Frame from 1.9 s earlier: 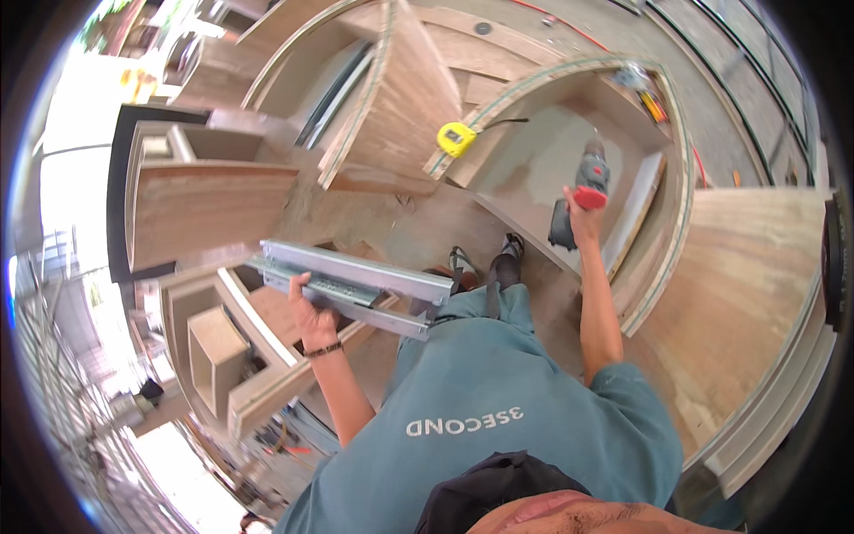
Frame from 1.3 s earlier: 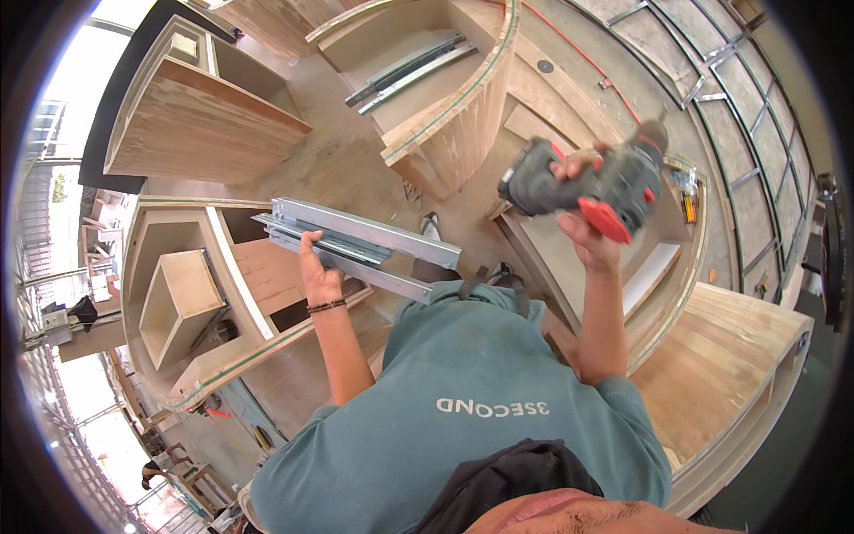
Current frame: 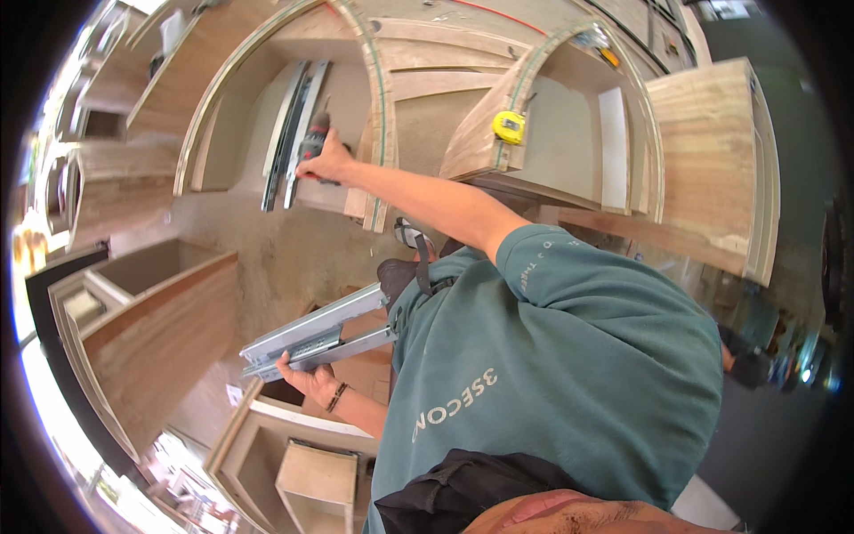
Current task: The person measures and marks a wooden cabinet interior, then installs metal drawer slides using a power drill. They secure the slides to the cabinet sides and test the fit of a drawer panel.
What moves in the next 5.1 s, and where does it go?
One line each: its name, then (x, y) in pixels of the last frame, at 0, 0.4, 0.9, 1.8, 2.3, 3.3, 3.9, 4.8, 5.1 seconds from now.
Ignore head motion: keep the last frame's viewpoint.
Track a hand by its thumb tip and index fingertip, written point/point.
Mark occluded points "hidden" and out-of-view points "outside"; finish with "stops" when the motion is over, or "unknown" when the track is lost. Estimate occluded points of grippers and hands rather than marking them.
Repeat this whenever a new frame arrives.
bundle of metal drawer slides: (315, 336) (306, 326) (345, 290) (437, 173) (370, 61) (323, 47) (347, 28) stops
white rectangular panel: (614, 147) (614, 147) (614, 147) (614, 147) (614, 147) (614, 147) (609, 134) (562, 134) (556, 138)
left hand: (283, 354)/(284, 340) (266, 335)/(263, 322) (278, 283)/(268, 267) (412, 141)/(405, 141) (349, 37)/(338, 43) (298, 25)/(291, 38) (410, 31)/(387, 20) (502, 223)/(485, 212) (476, 233)/(454, 228)
right hand: (300, 173)/(322, 135) (541, 85)/(552, 68) (513, 120)/(528, 104) (546, 245)/(546, 247) (551, 231)/(548, 234) (563, 211)/(561, 216) (605, 178)/(618, 173) (568, 171)/(580, 169) (541, 193)/(537, 198)

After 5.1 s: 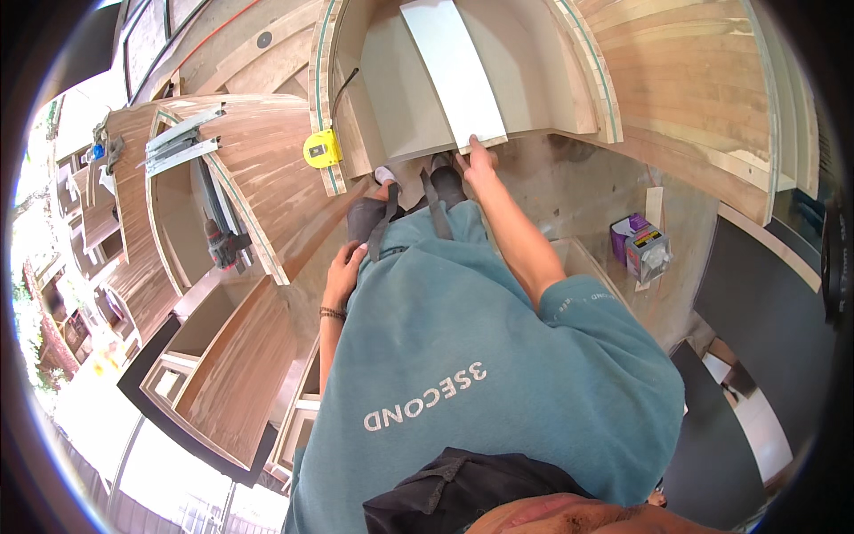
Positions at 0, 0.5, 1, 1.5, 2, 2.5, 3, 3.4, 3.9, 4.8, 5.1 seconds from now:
white rectangular panel: (455, 71) (463, 70) (456, 75) (456, 75) (456, 75) (456, 75) (447, 83) (411, 86) (410, 111) stops
yellow tape measure: (322, 148) (322, 148) (329, 144) (396, 203) (394, 246) (353, 254) (390, 238) (415, 190) (424, 175) hidden hidden
left hand: (364, 248)/(356, 241) (363, 233)/(347, 225) (337, 162)/(340, 127) (408, 215)/(411, 190) (410, 240)/(412, 235) (370, 233)/(372, 249) (414, 210)/(411, 227) (443, 165)/(427, 176) (453, 151)/(432, 167) stops
right hand: (471, 138)/(474, 142) (466, 134)/(472, 141) (468, 175)/(473, 180) (408, 199)/(408, 197) (473, 218)/(485, 211) (503, 130)/(519, 133) (456, 149)/(472, 147) (427, 176)/(443, 160) (457, 214)/(464, 208) unknown

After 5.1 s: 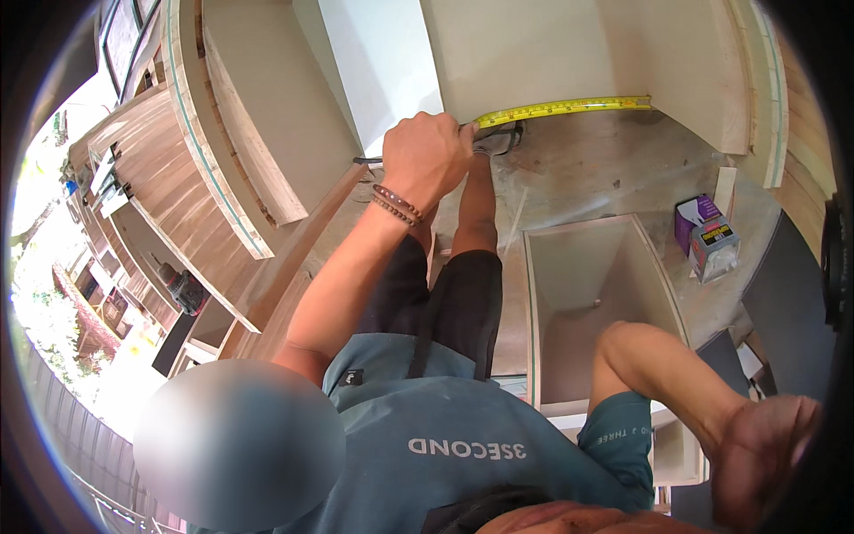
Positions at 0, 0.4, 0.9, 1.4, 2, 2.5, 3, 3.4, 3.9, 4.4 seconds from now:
white rectangular panel: (384, 67) (384, 67) (384, 67) (384, 67) (384, 67) (388, 63) (443, 44) (475, 20) (481, 12) (472, 16)
yellow tape measure: hidden hidden (445, 190) (439, 201) (431, 215) (398, 255) (437, 200) (452, 172) (447, 178) (456, 172)
dark green pencil: hidden (642, 107) (596, 76) (597, 74) (701, 176) (492, 145) (571, 149) (585, 138) (587, 141) (588, 130)
left hand: (472, 126)/(439, 149) (474, 124)/(439, 148) (475, 127)/(436, 150) (474, 126)/(437, 149) (477, 164)/(455, 170) (439, 233)/(421, 203) (462, 148)/(465, 161) (464, 119)/(475, 124) (455, 120)/(468, 118) (462, 123)/(476, 127)

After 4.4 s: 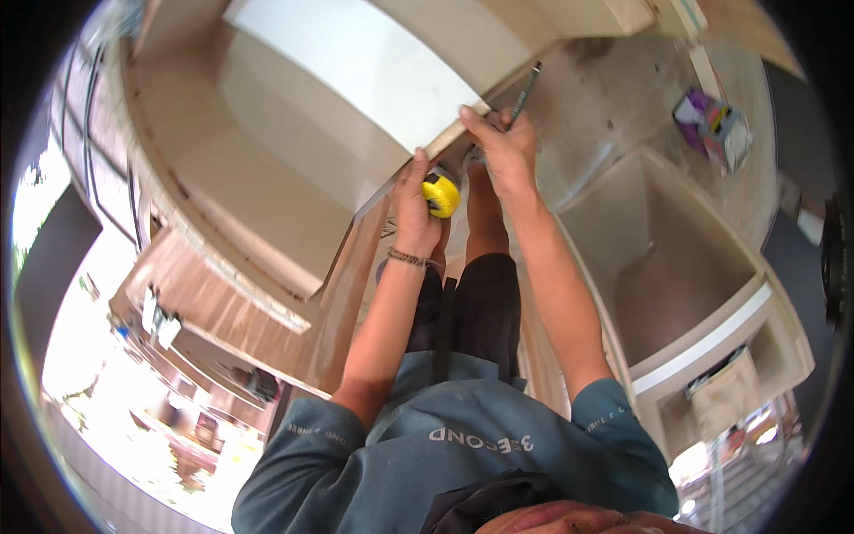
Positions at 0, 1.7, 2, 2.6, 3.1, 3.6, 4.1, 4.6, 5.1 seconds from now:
white rectangular panel: (367, 64) (318, 90) stops
yellow tape measure: (439, 194) (452, 160) (449, 264) (269, 350) (259, 375) (271, 377) stops
left hand: (417, 151)/(436, 146) (416, 143)/(432, 145) (399, 270)/(419, 254) (264, 342)/(248, 361) (244, 371)/(229, 378) (244, 491)/(228, 478) (252, 428)/(240, 417) (251, 428)/(240, 420) (258, 456)/(248, 450)

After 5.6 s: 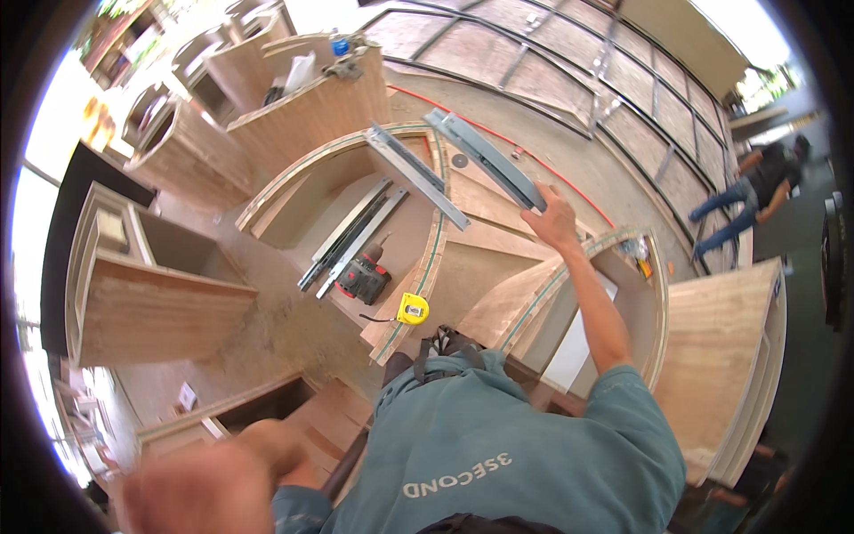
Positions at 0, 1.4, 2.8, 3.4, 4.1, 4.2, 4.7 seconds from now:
metal drawer slide: (486, 159) (598, 345) (593, 338) (593, 336) (595, 330) (594, 330) (594, 337)
white rectangular panel: (576, 340) (580, 321) (569, 318) stops
left hand: (199, 321)/(169, 268) (594, 370)/(569, 358) (536, 378)/(572, 364) stops
right hand: (519, 211)/(527, 182) (571, 388)/(570, 384) (581, 358)/(583, 353) (583, 356)/(585, 351) (583, 352)/(585, 348) (583, 351)/(585, 347) (576, 373)/(574, 370)

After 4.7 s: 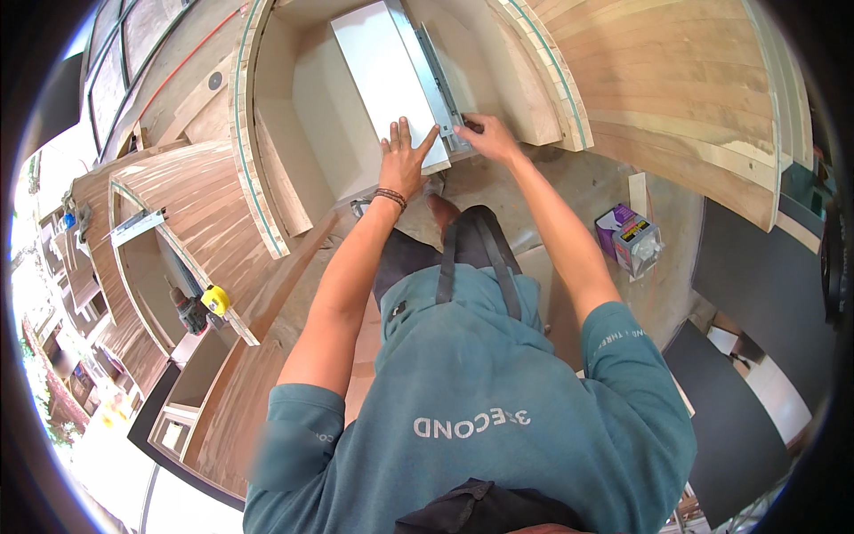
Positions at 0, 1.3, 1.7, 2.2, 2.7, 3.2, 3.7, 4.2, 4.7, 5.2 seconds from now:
right hand: (456, 130)/(463, 121) (466, 134)/(469, 136) (466, 136)/(469, 137) (465, 136)/(463, 128) (462, 131)/(462, 122) (463, 131)/(462, 122) (465, 130)/(462, 110) (463, 131)/(463, 111) (484, 180)/(488, 167) (466, 202)/(467, 196)

